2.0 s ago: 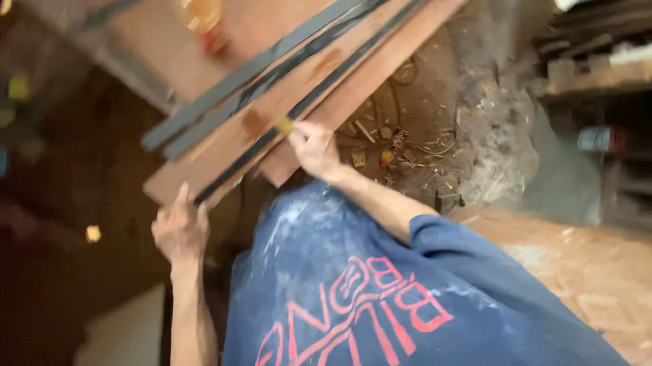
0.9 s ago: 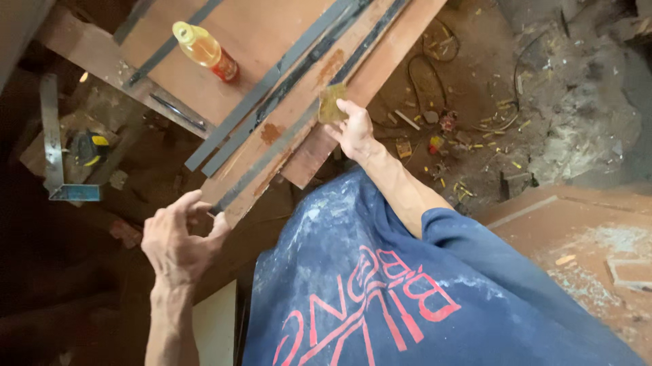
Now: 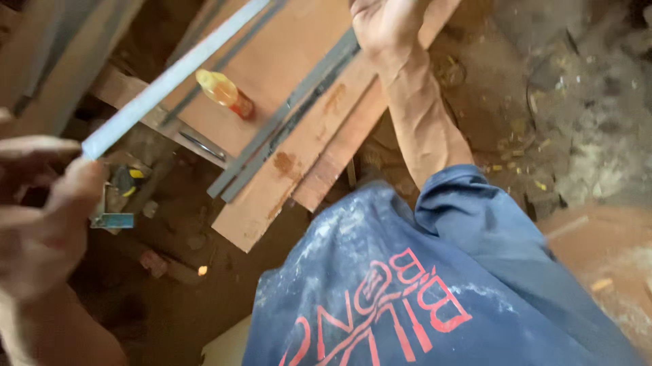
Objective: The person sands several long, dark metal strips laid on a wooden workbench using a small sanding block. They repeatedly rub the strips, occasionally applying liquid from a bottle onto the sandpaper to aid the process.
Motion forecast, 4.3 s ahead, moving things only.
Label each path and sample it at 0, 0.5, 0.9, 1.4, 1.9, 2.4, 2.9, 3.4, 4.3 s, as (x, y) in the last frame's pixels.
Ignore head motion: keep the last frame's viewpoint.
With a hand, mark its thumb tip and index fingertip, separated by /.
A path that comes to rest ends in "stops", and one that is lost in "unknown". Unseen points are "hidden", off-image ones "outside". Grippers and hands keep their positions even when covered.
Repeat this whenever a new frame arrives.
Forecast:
small square yellow-brown sanding pad: hidden hidden hidden outside outside outside (369, 47) (339, 100) (357, 80)
long dark strip: (183, 69) outside outside outside outside outside hidden hidden (216, 13)
long dark strip with wet patches: (301, 110) (301, 110) (301, 110) (301, 110) (301, 110) (301, 110) (301, 110) (301, 110) (320, 98)
left hand: (83, 176)/(69, 166) outside (53, 25)/(28, 3) (112, 112)/(92, 99) (117, 99)/(111, 94) (141, 123)/(120, 107) unknown

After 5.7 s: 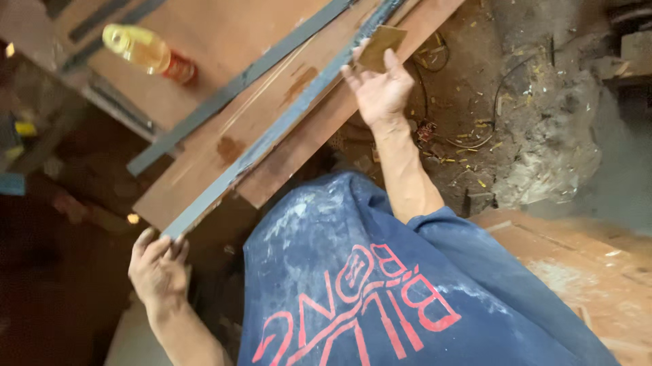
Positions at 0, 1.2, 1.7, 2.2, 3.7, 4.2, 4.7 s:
small square yellow-brown sanding pad: (381, 48) (341, 61) (341, 61) (325, 69) hidden hidden hidden
long dark strip with wet patches: (311, 94) (307, 84) (318, 103) (307, 98) (307, 32) (275, 50) (286, 41)
left hand: (162, 240)/(153, 228) (170, 240)/(163, 226) (192, 246)/(181, 233) (260, 189)/(226, 160) (254, 195)/(234, 185) (246, 207)/(225, 197) (264, 184)/(244, 176)
right hand: (389, 51)/(373, 42) (354, 62)/(343, 54) (353, 64)/(345, 53) (334, 70)/(329, 61) unknown

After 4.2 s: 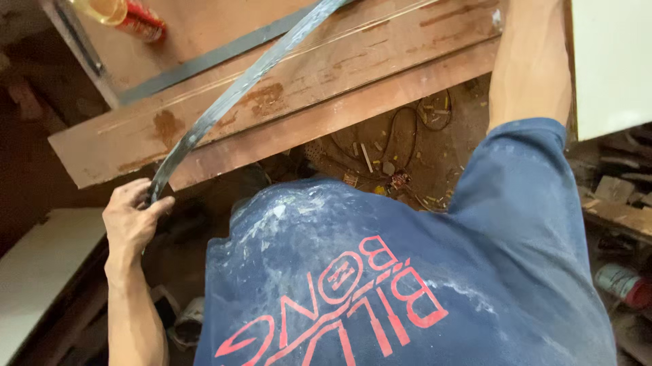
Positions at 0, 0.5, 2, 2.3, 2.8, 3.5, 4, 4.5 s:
small square yellow-brown sanding pad: hidden hidden (249, 97) (253, 103) (231, 88) (204, 86) (212, 85) (301, 61)
long dark strip with wet patches: (260, 69) (269, 67) (238, 124) (238, 130) (217, 132) (214, 132) (220, 139) (284, 122)
stained wooden plank: (290, 86) (290, 86) (290, 86) (302, 73) (259, 69) (254, 87) (266, 99) (342, 75)
left hand: (171, 202)/(153, 185) (199, 187)/(182, 172) (153, 149)/(147, 124) (78, 128)/(82, 125) (76, 163)/(87, 157) (96, 169)/(94, 165) (99, 173)/(105, 162) (204, 224)/(194, 172)

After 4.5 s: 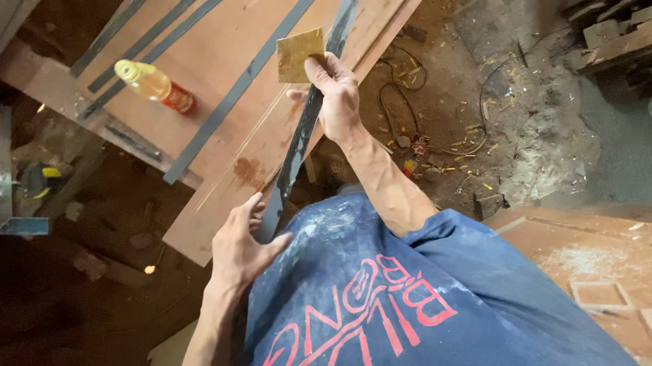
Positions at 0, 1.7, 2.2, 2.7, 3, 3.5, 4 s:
small square yellow-brown sanding pad: (301, 56) hidden hidden hidden hidden (375, 29) (365, 27)
plastic bottle of yellow liquid with red label: (156, 86) (156, 86) (156, 86) (156, 86) (156, 86) (179, 72) (204, 56)
long dark strip with wet patches: (311, 112) (338, 63) (353, 57) (355, 58) (339, 62) (355, 45) (355, 45)
left hand: (285, 236)/(257, 196) (313, 105)/(304, 93) (319, 105)/(308, 96) (322, 104)/(311, 95) (319, 96)/(303, 76) (326, 83)/(305, 76) (216, 46)/(167, 41)

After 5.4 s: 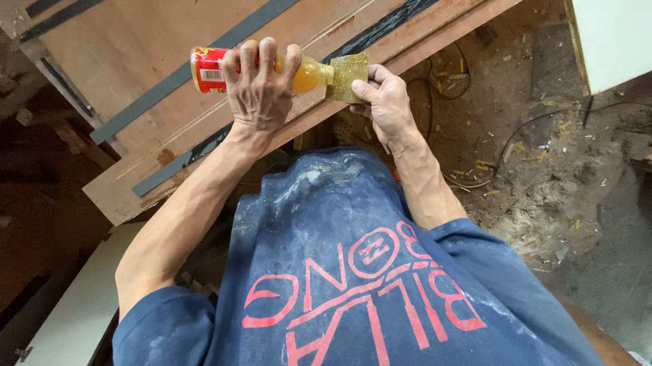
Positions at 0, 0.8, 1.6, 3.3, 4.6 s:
small square yellow-brown sanding pad: (348, 78) (356, 69) outside hidden hidden
plastic bottle of yellow liquid with red label: (261, 71) (281, 73) (286, 44) (279, 75) (267, 78)
left hand: (277, 71)/(287, 52) (295, 76)/(291, 46) (320, 61)/(289, 20) (309, 89)/(279, 48) (296, 94)/(262, 51)
right hand: (357, 79)/(353, 73) (368, 72)/(363, 63) outside unknown

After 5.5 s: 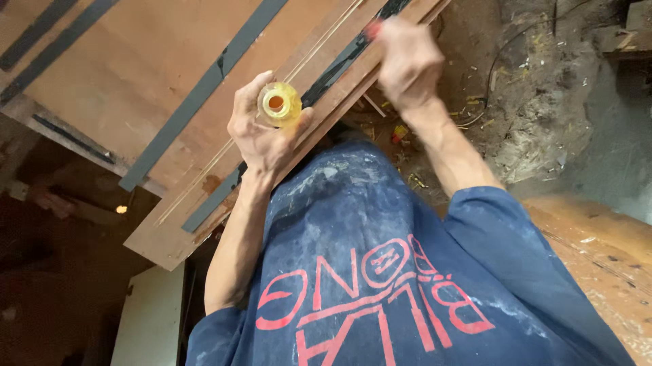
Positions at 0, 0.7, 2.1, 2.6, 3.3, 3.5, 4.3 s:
small square yellow-brown sanding pad: (375, 29) (365, 69) (374, 88) (382, 86) (388, 81) (388, 84) (387, 88)
plastic bottle of yellow liquid with red label: (278, 106) (278, 112) (295, 100) (305, 103) (310, 98) stops
left hand: (311, 108)/(269, 72) (308, 114)/(267, 78) (307, 92)/(322, 70) (315, 94)/(331, 71) (320, 99)/(337, 70) (319, 92)/(336, 67) (317, 93)/(336, 66)
right hand: (390, 34)/(384, 31) (377, 49)/(373, 55) (383, 86)/(376, 78) (391, 82)/(385, 76) (397, 80)/(391, 72) (397, 82)/(391, 74) (396, 85)/(391, 77)

